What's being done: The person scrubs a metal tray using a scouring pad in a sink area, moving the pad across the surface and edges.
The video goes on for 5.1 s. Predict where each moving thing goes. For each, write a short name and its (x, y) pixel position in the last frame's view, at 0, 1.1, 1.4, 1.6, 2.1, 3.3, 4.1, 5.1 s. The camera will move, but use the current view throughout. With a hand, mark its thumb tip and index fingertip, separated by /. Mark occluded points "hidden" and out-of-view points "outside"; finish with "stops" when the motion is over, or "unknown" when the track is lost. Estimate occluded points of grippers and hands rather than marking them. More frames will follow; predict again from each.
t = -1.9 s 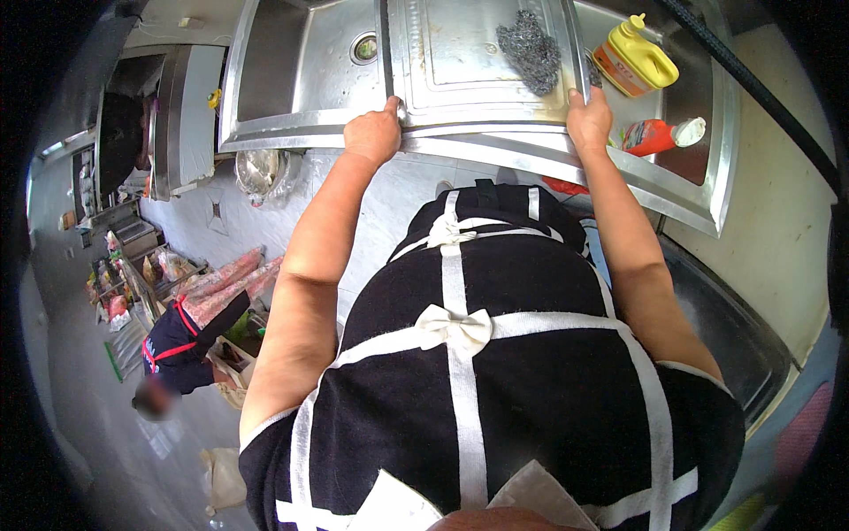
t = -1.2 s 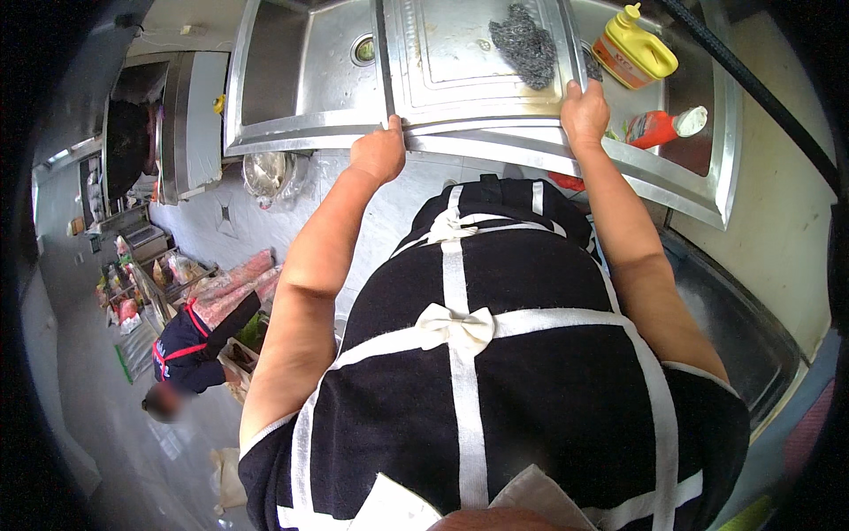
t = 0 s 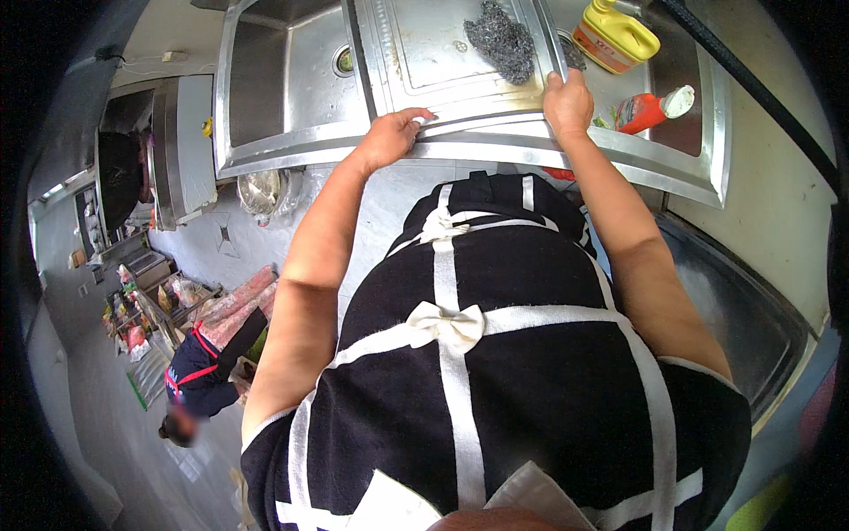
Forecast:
rectangular metal tray: (458, 44) (451, 44) (450, 42) (452, 43) (452, 43) (461, 40) (459, 47) (433, 29)
steel wool scouring pad: (501, 41) (501, 41) (501, 41) (501, 41) (501, 41) (501, 41) (501, 41) (438, 61)
left hand: (420, 127)/(432, 119) (405, 127)/(437, 122) (399, 126)/(431, 123) (394, 126)/(426, 123) (370, 98)/(380, 100) (325, 106)/(331, 104) (332, 96)/(312, 79) (390, 132)/(362, 102)
right hand: (552, 75)/(563, 76) (559, 73)/(571, 75) (558, 72)/(572, 74) (560, 73)/(574, 73) (559, 73)/(574, 77) (561, 72)/(575, 75) (560, 75)/(573, 83) (438, 80)/(436, 46)

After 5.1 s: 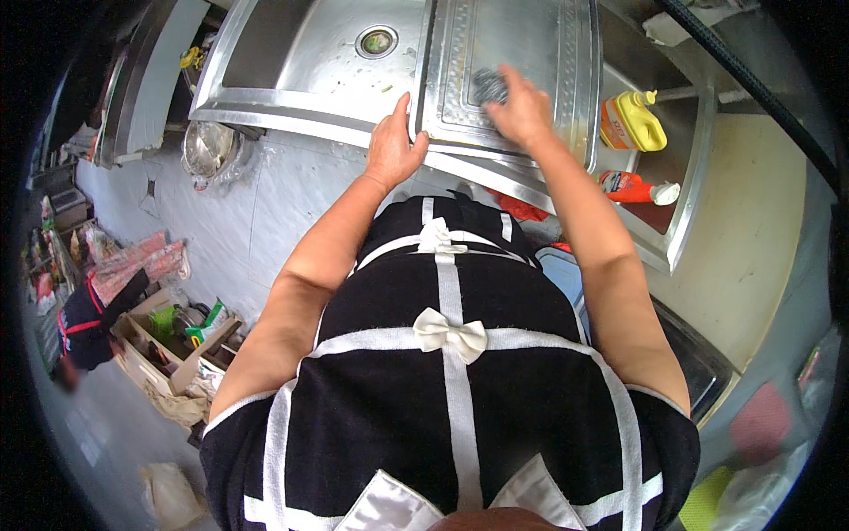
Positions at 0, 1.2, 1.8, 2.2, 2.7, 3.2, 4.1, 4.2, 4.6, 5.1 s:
steel wool scouring pad: (494, 88) (482, 113) (482, 93) (482, 96) (481, 113) (483, 99) (479, 110) (483, 105) (481, 102) (483, 96)
right hand: (489, 105)/(498, 74) (452, 136)/(447, 133) (449, 112)/(441, 109) (448, 119)/(438, 117) (451, 140)/(440, 138) (445, 117)/(436, 112) (449, 139)/(438, 138) (449, 124)/(438, 121) (446, 118)/(438, 114) (447, 116)/(434, 110)

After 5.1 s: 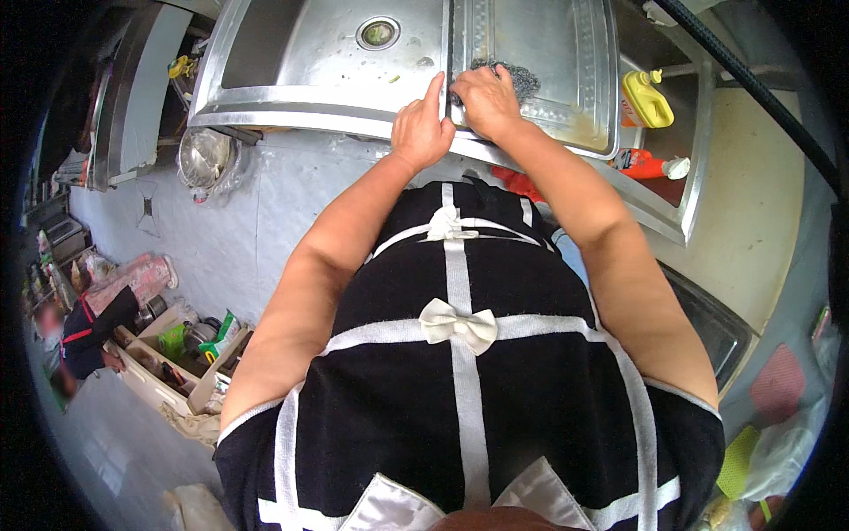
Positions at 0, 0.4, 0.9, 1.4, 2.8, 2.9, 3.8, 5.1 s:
steel wool scouring pad: (500, 82) (497, 94) (499, 99) (527, 97) (508, 102) (501, 105) (541, 85) (525, 115)
right hand: (468, 103)/(453, 98) (464, 110)/(455, 110) (470, 122)/(458, 119) (516, 125)/(501, 127) (495, 123)/(474, 93) (505, 125)/(496, 82) (544, 118)/(546, 97) (488, 128)/(485, 127)

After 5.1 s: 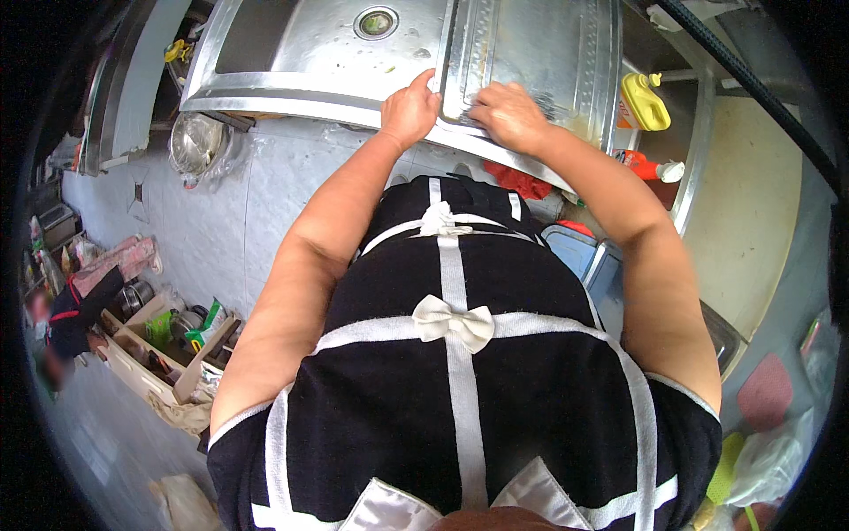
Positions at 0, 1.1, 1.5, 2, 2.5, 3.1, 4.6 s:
steel wool scouring pad: (520, 109) (496, 105) (500, 104) (496, 103) (501, 104) (495, 101) (528, 96)
right hand: (482, 121)/(479, 119) (451, 115)/(450, 115) (455, 114)/(453, 117) (451, 109)/(450, 110) (458, 113)/(455, 113) (453, 112)/(447, 111) (492, 88)/(488, 86)

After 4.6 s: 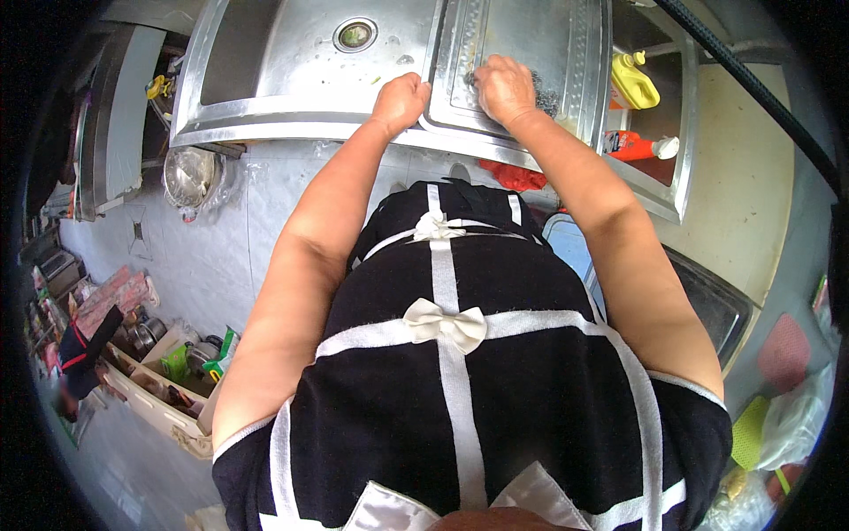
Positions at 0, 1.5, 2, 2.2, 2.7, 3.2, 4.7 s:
steel wool scouring pad: (517, 92) (488, 80) (481, 105) (480, 102) (481, 104) (476, 103) (536, 99)
left hand: (428, 87)/(419, 94) (423, 94)/(416, 96) (421, 97)/(416, 94) (421, 93)/(415, 93) (419, 90)/(413, 90) (422, 92)/(415, 92) (422, 98)/(408, 81)
right hand: (480, 89)/(476, 86) (446, 79)/(443, 77) (441, 113)/(434, 109) (436, 111)/(433, 111) (436, 108)/(433, 104) (477, 120)/(487, 91) (540, 107)/(547, 86)

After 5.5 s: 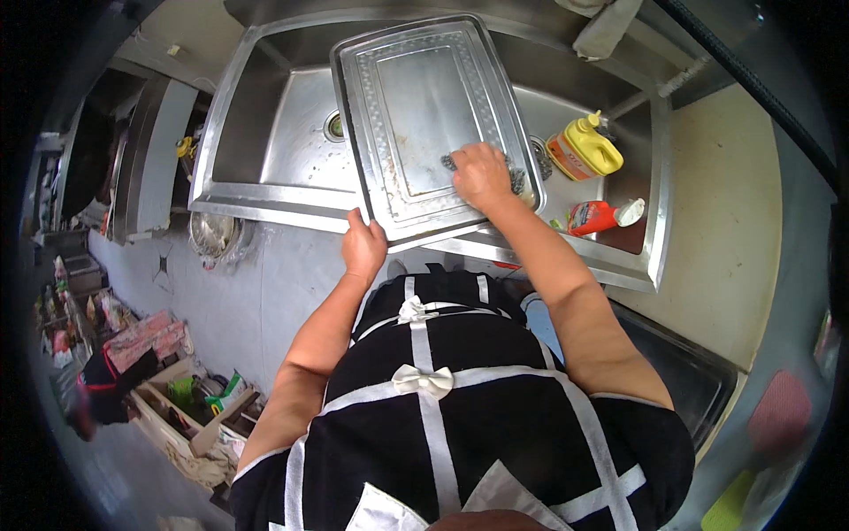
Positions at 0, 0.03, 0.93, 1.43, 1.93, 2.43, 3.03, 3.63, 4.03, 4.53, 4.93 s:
rectangular metal tray: (428, 119) (426, 119) (424, 131) (375, 146) (393, 150) (399, 142) (406, 164) (401, 159) (414, 150) (405, 144) (400, 149)
steel wool scouring pad: (483, 171) (481, 169) (494, 175) (488, 155) (499, 137) (500, 130) (479, 128) (475, 153) (503, 167) (502, 178) (499, 176)
left hand: (374, 222)/(356, 210) (380, 223)/(364, 213) (365, 158)/(365, 155) (355, 210)/(354, 195) (385, 227)/(392, 230) (297, 173)/(279, 164) (314, 214)/(298, 199) (418, 252)/(424, 211) (422, 249)/(435, 220) (428, 245)/(435, 216) (427, 232)/(421, 210)
right hand: (462, 167)/(459, 161) (465, 164)/(462, 158) (474, 186)/(470, 173) (466, 165)/(459, 152) (484, 149)/(470, 134) (485, 145)/(473, 133) (489, 122)/(488, 109) (478, 183)/(465, 156) (498, 172)/(500, 153) (500, 185)/(506, 166) (499, 186)/(506, 163)

